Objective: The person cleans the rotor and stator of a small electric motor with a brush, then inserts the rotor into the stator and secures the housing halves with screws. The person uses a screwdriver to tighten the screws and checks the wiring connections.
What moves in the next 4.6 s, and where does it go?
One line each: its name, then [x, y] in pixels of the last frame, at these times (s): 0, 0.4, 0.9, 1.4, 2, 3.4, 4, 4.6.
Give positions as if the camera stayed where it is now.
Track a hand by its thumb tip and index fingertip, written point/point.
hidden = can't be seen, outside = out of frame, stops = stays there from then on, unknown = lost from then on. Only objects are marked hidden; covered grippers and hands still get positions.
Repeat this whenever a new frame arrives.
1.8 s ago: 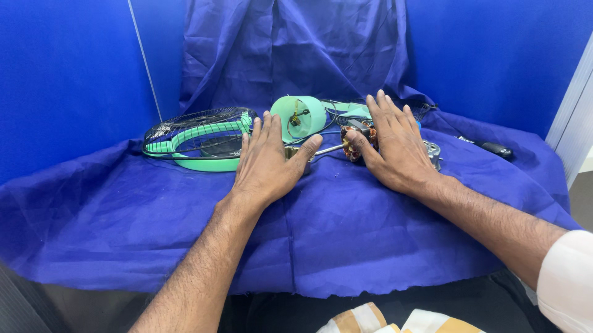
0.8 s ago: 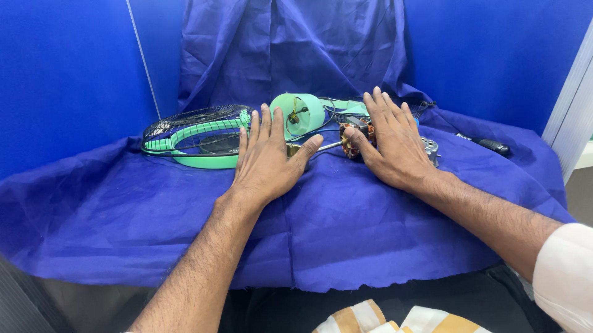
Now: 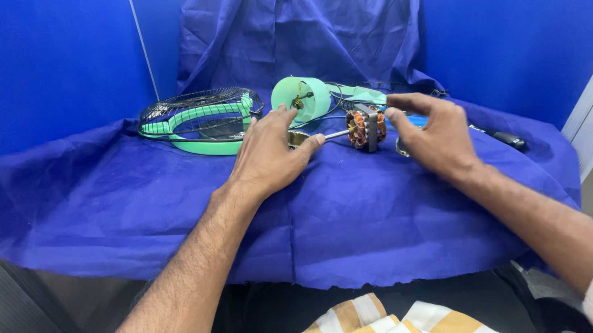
blue scrub brush with white bristles: [415, 120] [405, 118] [426, 111] [395, 74] [338, 125] [326, 142] [337, 131] [340, 124]
metal motor housing half: [296, 140] [296, 140] [294, 144] [295, 148] [290, 129] [284, 138] [289, 133] [290, 116]
left hand: [321, 140]/[294, 107] [310, 129]/[298, 115] [313, 162]/[275, 112] [310, 166]/[276, 123] [306, 150]/[257, 84] [304, 157]/[276, 82] [306, 156]/[267, 88] [303, 118]/[255, 96]
right hand: [395, 115]/[394, 99] [426, 111]/[429, 104] [457, 94]/[452, 88] [410, 86]/[398, 93] [346, 144]/[352, 115] [337, 157]/[332, 133] [343, 149]/[348, 129] [348, 130]/[340, 124]

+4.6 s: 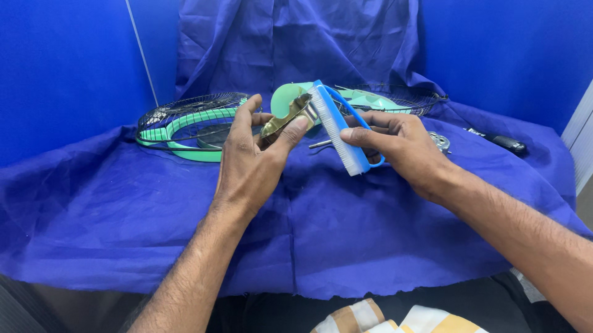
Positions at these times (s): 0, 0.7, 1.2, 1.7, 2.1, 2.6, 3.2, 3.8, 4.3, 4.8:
blue scrub brush with white bristles: [339, 128] [334, 128] [324, 132] [332, 132] [337, 130] [334, 135] [331, 134] [338, 127] [336, 133] [342, 129]
metal motor housing half: [287, 120] [284, 115] [278, 116] [275, 118] [271, 115] [264, 117] [277, 122] [284, 142] [282, 134] [231, 163]
left hand: [301, 122]/[253, 100] [304, 127]/[266, 106] [291, 130]/[268, 100] [289, 140]/[258, 100] [288, 134]/[255, 99] [292, 137]/[249, 101] [299, 142]/[267, 100] [311, 151]/[272, 109] [303, 147]/[255, 97] [249, 175]/[231, 164]
right hand: [347, 134]/[339, 128] [349, 137]/[335, 130] [336, 147]/[326, 134] [339, 136]/[332, 140] [354, 134]/[339, 135] [351, 142]/[336, 130] [348, 137]/[337, 131] [356, 134]/[342, 122] [351, 139]/[342, 135] [357, 129]/[346, 130]

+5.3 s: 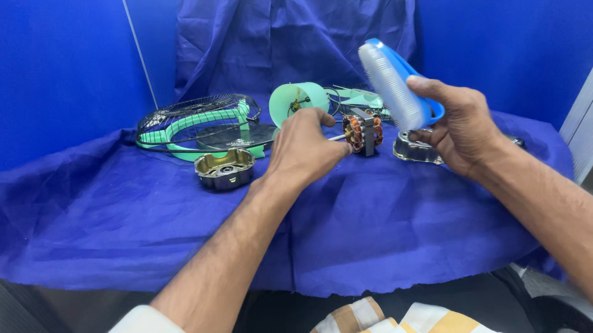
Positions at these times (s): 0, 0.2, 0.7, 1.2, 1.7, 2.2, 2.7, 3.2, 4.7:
blue scrub brush with white bristles: [397, 85] [435, 85] [453, 98] [459, 90] [388, 95] [394, 92] [391, 87] [393, 81] [385, 87]
metal motor housing half: [417, 148] [417, 148] [412, 122] [407, 93] [349, 98] [352, 96] [351, 96] [352, 94] [333, 81]
left hand: [343, 148]/[326, 121] [381, 127]/[371, 103] [443, 158]/[429, 133] [408, 110]/[390, 47] [373, 115]/[326, 49] [372, 115]/[325, 49] [369, 118]/[329, 54] [374, 112]/[330, 62] [306, 72]/[337, 80]
right hand: [417, 81]/[400, 91] [451, 81]/[445, 87] [464, 96]/[463, 101] [469, 91]/[472, 95] [404, 121]/[405, 94] [404, 110]/[408, 88] [402, 109]/[405, 86] [407, 104]/[409, 82] [394, 97]/[396, 76]

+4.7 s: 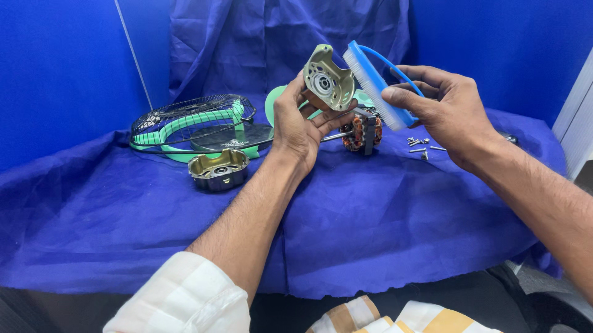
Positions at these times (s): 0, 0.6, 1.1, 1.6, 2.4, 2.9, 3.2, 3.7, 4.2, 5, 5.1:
blue scrub brush with white bristles: [380, 85] [372, 105] [376, 104] [378, 100] [411, 104] [402, 110] [399, 113] [400, 114] [402, 111] [411, 108] [404, 111]
metal motor housing half: [328, 80] [324, 84] [327, 86] [336, 88] [248, 86] [216, 155] [213, 157] [176, 158] stops
left hand: [302, 70]/[332, 79] [312, 73]/[332, 80] [321, 77]/[325, 67] [328, 76]/[337, 70] [264, 104]/[218, 81] [242, 167]/[184, 156] [239, 179]/[203, 164] [207, 177]/[153, 151] [327, 131]/[311, 123] [329, 140]/[329, 135] [330, 139]/[329, 135]
right hand: [389, 95]/[391, 74] [383, 109]/[384, 100] [394, 98]/[383, 105] [390, 97]/[382, 104] [428, 98]/[421, 104] [416, 105]/[411, 112] [413, 108]/[409, 116] [413, 106]/[409, 115] [417, 105]/[413, 112] [423, 113]/[419, 100] [417, 115]/[412, 101]

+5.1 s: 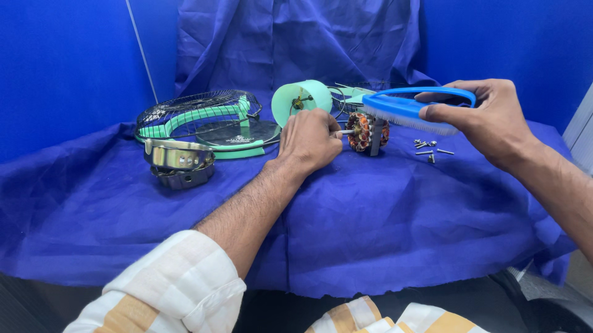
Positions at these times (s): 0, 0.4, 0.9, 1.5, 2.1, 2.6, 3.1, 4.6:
blue scrub brush with white bristles: [414, 110] [400, 101] [407, 106] [433, 98] [367, 109] [358, 109] [346, 119] [387, 117]
motor rotor with steel shaft: [350, 132] [350, 131] [351, 132] [327, 141] [318, 118] [325, 115] [320, 125] [316, 93]
left hand: [337, 137]/[336, 133] [337, 137]/[336, 134] [336, 137]/[335, 134] [302, 143]/[300, 141] [295, 119]/[292, 121] [299, 118]/[307, 134] [310, 122]/[323, 137] [300, 99]/[304, 127]
right hand: [428, 115]/[423, 100] [408, 103]/[408, 95] [418, 110]/[416, 102] [451, 98]/[445, 96] [378, 125]/[387, 105] [363, 144]/[373, 105] [349, 153]/[353, 106] [404, 119]/[400, 117]

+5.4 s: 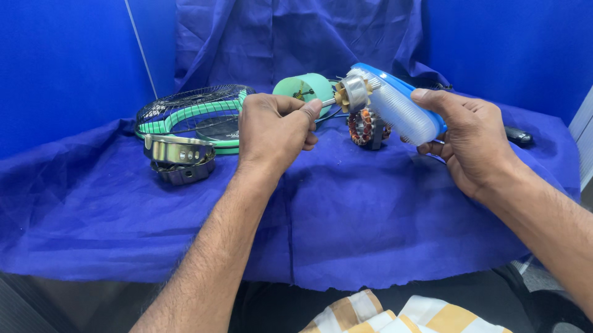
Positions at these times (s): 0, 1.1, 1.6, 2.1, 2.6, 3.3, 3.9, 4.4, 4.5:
blue scrub brush with white bristles: [397, 104] [370, 102] [361, 103] [368, 105] [373, 99] [372, 120] [377, 107] [371, 108] [377, 109]
motor rotor with steel shaft: [345, 96] [330, 116] [323, 114] [319, 109] [323, 107] [311, 94] [320, 102] [311, 100] [311, 100]
left hand: [316, 101]/[314, 116] [306, 119]/[305, 127] [301, 118]/[300, 126] [299, 113]/[298, 120] [297, 112]/[298, 117] [287, 107]/[288, 105] [294, 109]/[295, 112] [287, 108]/[288, 116] [287, 107]/[288, 115]
right hand: [421, 94]/[409, 106] [383, 120]/[385, 103] [377, 117]/[375, 102] [380, 111]/[378, 103] [387, 99]/[382, 108] [389, 110]/[375, 122] [400, 101]/[387, 114] [381, 130]/[387, 102] [390, 122]/[391, 100]

